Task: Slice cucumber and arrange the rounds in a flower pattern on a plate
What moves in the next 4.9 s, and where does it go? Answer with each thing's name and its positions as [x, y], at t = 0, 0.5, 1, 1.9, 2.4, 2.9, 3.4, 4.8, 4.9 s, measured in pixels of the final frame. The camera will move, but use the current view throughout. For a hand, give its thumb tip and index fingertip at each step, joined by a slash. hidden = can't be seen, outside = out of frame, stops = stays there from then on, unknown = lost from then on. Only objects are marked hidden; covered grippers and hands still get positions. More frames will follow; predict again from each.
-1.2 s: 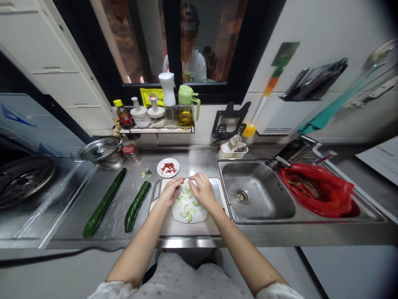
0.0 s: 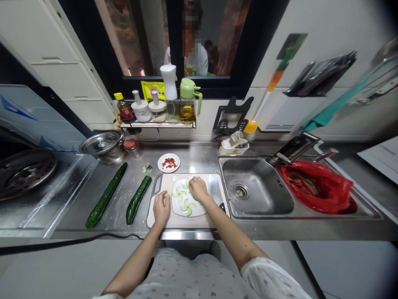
small red chili piece: hidden hidden hidden [175, 164] [176, 162] [179, 167] [183, 177] [201, 195] [201, 195]
left hand: [167, 195]/[167, 190] [169, 197]/[166, 190] [171, 198]/[166, 190] [173, 198]/[166, 190] [173, 199]/[166, 190] [161, 188]/[162, 185] [181, 178]/[181, 181] [181, 193]/[182, 190] [181, 194]/[181, 191]
right hand: [190, 184]/[190, 186] [190, 184]/[189, 185] [189, 175]/[187, 176] [176, 163]/[175, 163] [176, 161]/[177, 162] [180, 167]/[181, 168] [182, 178]/[184, 180] [203, 195]/[203, 197] [202, 194]/[202, 196]

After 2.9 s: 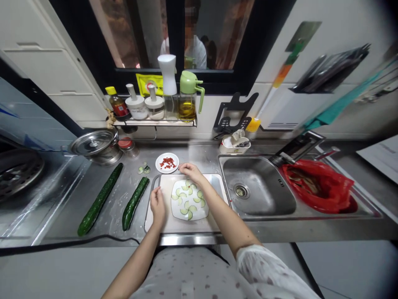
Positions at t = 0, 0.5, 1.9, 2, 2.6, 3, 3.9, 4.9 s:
small red chili piece: [179, 169] [183, 179] [202, 197] [201, 198] [200, 197] [200, 197] [198, 198] hidden
left hand: [159, 191]/[161, 187] [181, 181]/[182, 184] [182, 197]/[182, 193] [181, 198]/[182, 194] [178, 199]/[178, 195] [178, 198]/[178, 194] [172, 194]/[172, 191] [168, 200]/[167, 198]
right hand: [180, 169]/[181, 170] [183, 181]/[184, 183] [204, 197]/[204, 199] [203, 197]/[203, 199] [202, 196]/[202, 198] [203, 195]/[202, 195] [203, 194]/[201, 194] [175, 162]/[174, 163]

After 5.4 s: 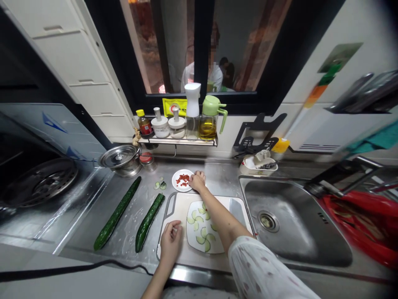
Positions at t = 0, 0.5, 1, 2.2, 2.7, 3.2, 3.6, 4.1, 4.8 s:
small red chili piece: [189, 180] [191, 176] [209, 216] [204, 238] stops
left hand: [181, 226]/[180, 222] [180, 225]/[179, 221] [183, 225]/[182, 220] [183, 227]/[183, 222] [184, 227]/[184, 223] [183, 227]/[183, 223] [186, 229]/[186, 226] [201, 234]/[200, 228] [200, 235]/[199, 228]
right hand: [191, 180]/[190, 181] [191, 174]/[191, 176] [211, 216]/[210, 218] [207, 238]/[205, 239] [208, 235]/[206, 236] [209, 236]/[208, 239] [207, 237]/[206, 239] stops

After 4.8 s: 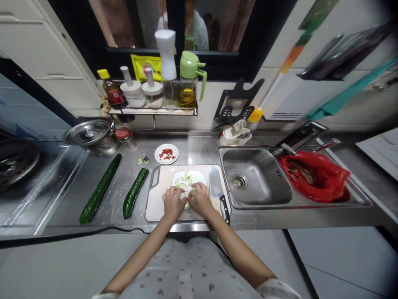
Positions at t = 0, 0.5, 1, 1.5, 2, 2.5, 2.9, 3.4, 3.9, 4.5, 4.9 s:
left hand: [185, 196]/[184, 191] [185, 197]/[184, 192] [177, 194]/[176, 190] [171, 195]/[170, 192] [168, 196]/[167, 193] stops
right hand: [189, 197]/[190, 198] [190, 196]/[190, 197] [192, 189]/[192, 191] [184, 160]/[182, 161] [174, 150]/[174, 152] stops

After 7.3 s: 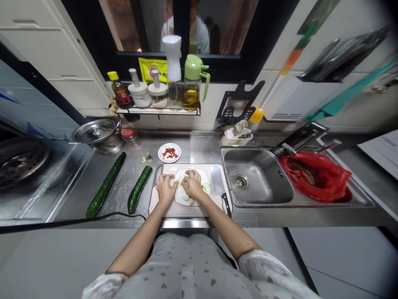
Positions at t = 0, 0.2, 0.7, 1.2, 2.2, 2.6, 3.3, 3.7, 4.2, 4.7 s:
left hand: [176, 181]/[173, 176] [177, 182]/[174, 176] [179, 182]/[176, 176] [177, 181]/[173, 175] [179, 182]/[174, 176] [179, 182]/[175, 176] [180, 184]/[175, 177] [176, 182]/[172, 177] [176, 194]/[173, 190] [178, 196]/[174, 191]
right hand: [183, 183]/[183, 184] [183, 183]/[183, 184] [183, 183]/[182, 183] [185, 182]/[184, 182] [184, 183]/[184, 182] [183, 183]/[184, 183] [202, 189]/[201, 189] [211, 195]/[209, 193] [205, 200]/[209, 196] [206, 200]/[209, 197]

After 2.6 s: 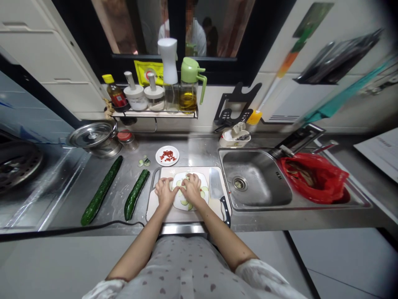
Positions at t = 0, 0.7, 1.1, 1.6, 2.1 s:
left hand: [177, 186]/[172, 180] [178, 187]/[173, 180] [173, 186]/[169, 181] [174, 198]/[171, 194] [176, 200]/[172, 195]
right hand: [181, 186]/[182, 186] [200, 193]/[199, 193] [209, 198]/[207, 197] [203, 204]/[207, 200] [204, 204]/[208, 200]

